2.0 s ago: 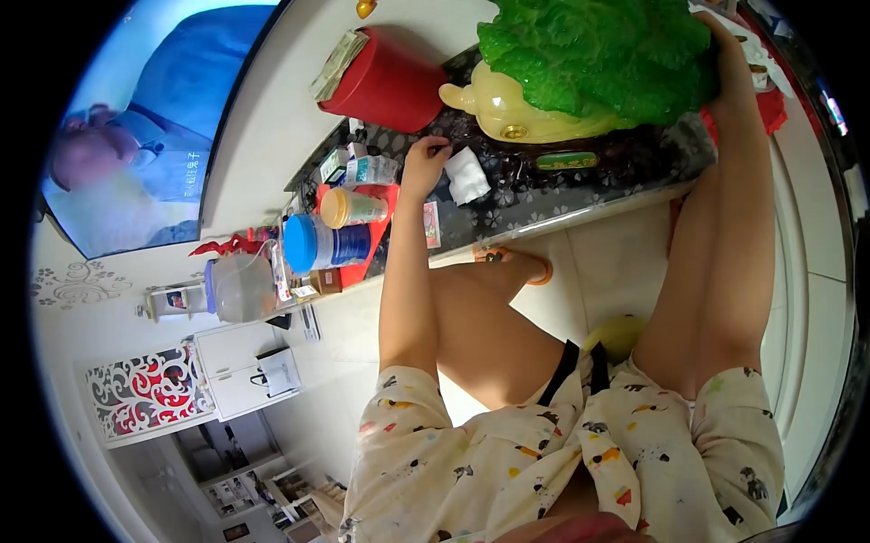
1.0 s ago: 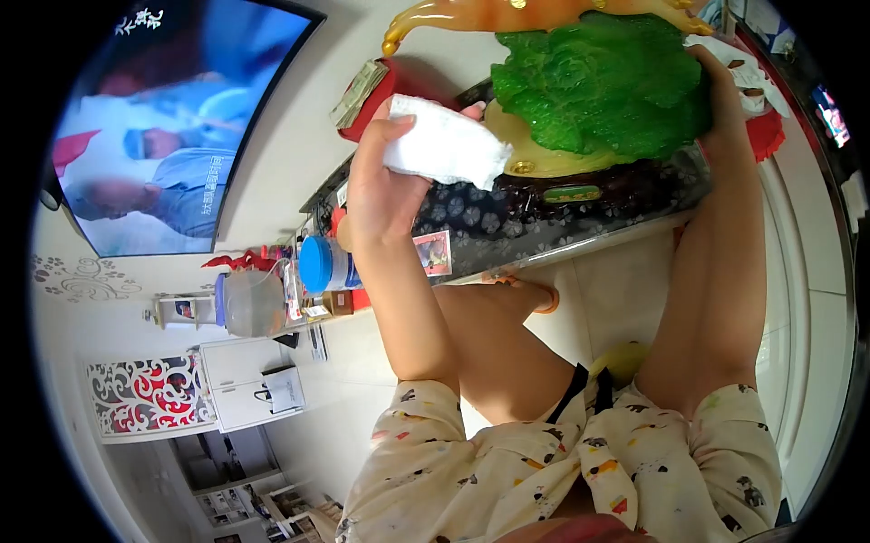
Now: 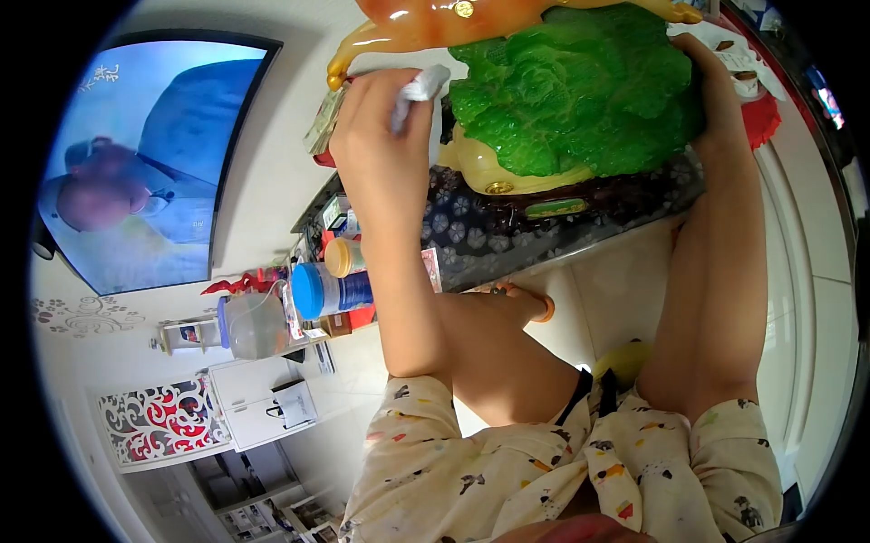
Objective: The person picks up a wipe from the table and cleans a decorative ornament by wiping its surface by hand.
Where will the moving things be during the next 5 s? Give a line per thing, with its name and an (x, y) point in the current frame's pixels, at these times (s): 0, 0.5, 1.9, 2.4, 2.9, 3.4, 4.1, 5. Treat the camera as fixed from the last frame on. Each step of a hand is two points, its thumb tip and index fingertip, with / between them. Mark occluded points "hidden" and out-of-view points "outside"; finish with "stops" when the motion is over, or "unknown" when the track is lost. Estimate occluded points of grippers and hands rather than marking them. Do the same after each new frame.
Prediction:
white wipe: (420, 92) (465, 115) (488, 100) (487, 103) (464, 104) (513, 115) (514, 113) (441, 116)
left hand: (433, 93)/(420, 79) (458, 125)/(470, 91) (482, 104)/(481, 90) (480, 107)/(478, 94) (461, 105)/(454, 90) (500, 123)/(513, 101) (492, 124)/(509, 102) (445, 105)/(432, 98)

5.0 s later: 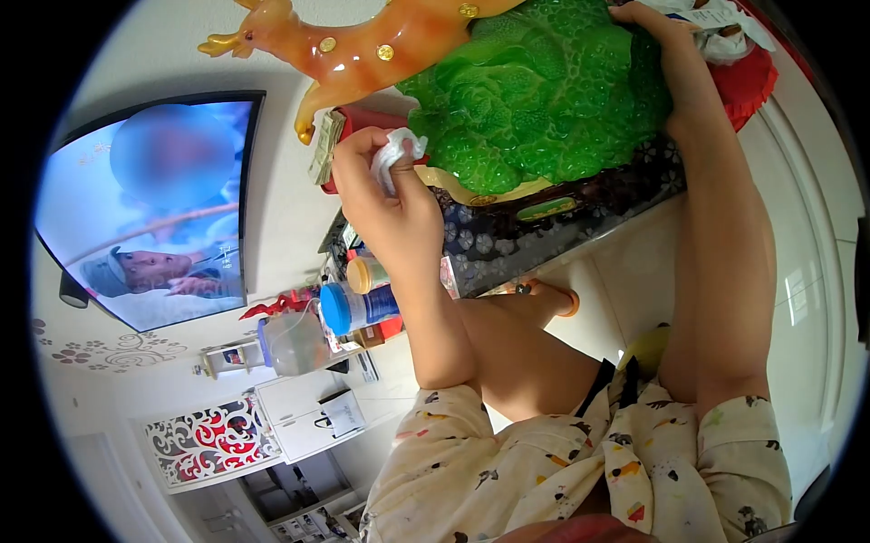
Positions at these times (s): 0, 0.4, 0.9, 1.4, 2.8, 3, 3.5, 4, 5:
white wipe: (397, 153) (452, 148) (446, 146) (468, 159) (422, 215) (406, 202) (428, 166) (437, 159) (407, 158)
left hand: (400, 142)/(385, 138) (433, 165)/(441, 131) (440, 166)/(440, 131) (451, 173)/(456, 143) (423, 196)/(405, 205) (399, 193)/(377, 201) (414, 165)/(409, 153) (426, 153)/(418, 142) (420, 147)/(393, 146)
right hand: (621, 10)/(601, 16) (620, 10)/(598, 17) (623, 11)/(600, 15) (619, 9)/(596, 19) (609, 2)/(572, 5) (610, 4)/(573, 7) (611, 9)/(570, 10) (623, 5)/(600, 17) (622, 8)/(594, 17)

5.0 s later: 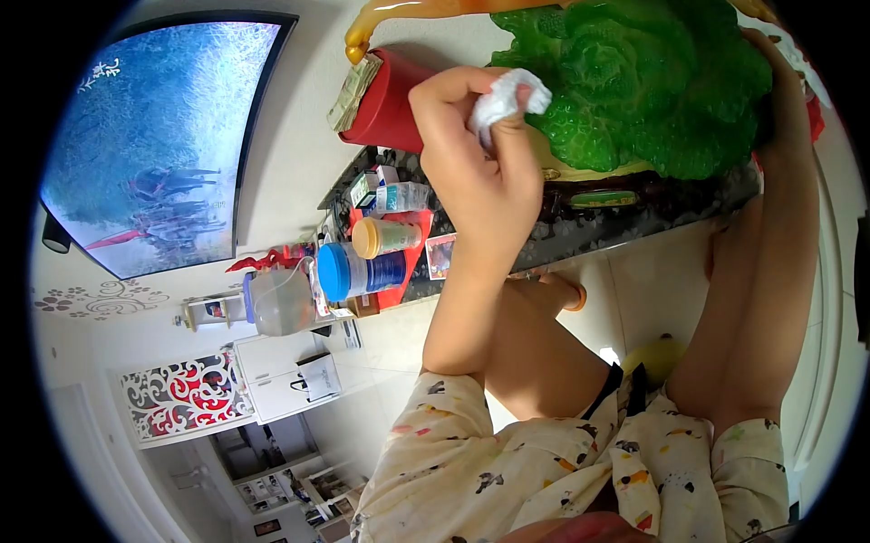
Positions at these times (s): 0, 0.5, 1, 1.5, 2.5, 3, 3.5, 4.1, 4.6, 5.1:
white wipe: (510, 100) (557, 118) (518, 104) (555, 126) (521, 97) (584, 111) (553, 95) (506, 108) (585, 133) (573, 135)
left hand: (527, 91)/(497, 80) (526, 121)/(553, 100) (498, 107)/(508, 88) (528, 129)/(551, 105) (528, 85)/(515, 69) (524, 119)/(560, 90) (538, 86)/(532, 70) (507, 94)/(493, 84) (535, 134)/(574, 106) (555, 159)/(577, 144)

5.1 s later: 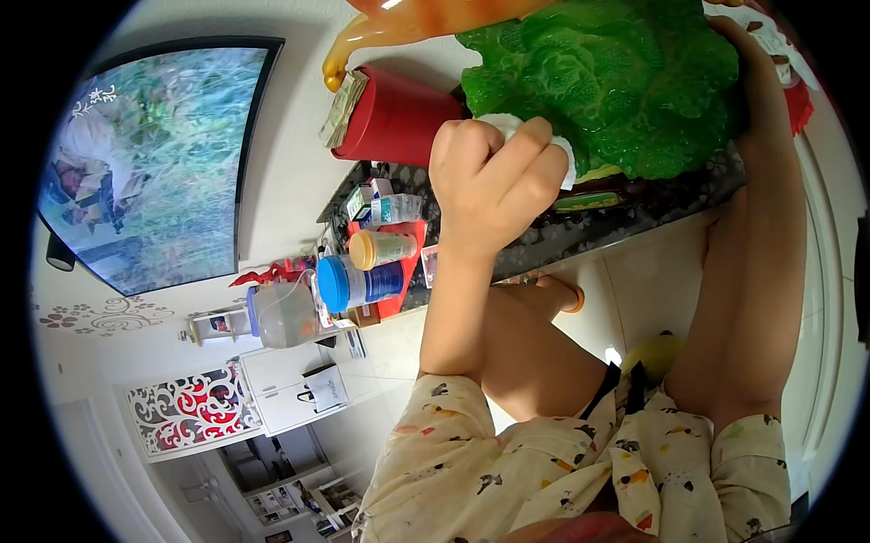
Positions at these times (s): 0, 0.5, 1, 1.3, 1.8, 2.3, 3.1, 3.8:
white wipe: (541, 143) (478, 166) (542, 149) (558, 172) (470, 155) (537, 150) (518, 150) (553, 153)
left hand: (527, 166)/(543, 151) (477, 148)/(468, 144) (509, 143)/(527, 127) (529, 160)/(540, 163) (481, 136)/(450, 139) (501, 149)/(519, 128) (504, 137)/(505, 124) (505, 161)/(537, 129)

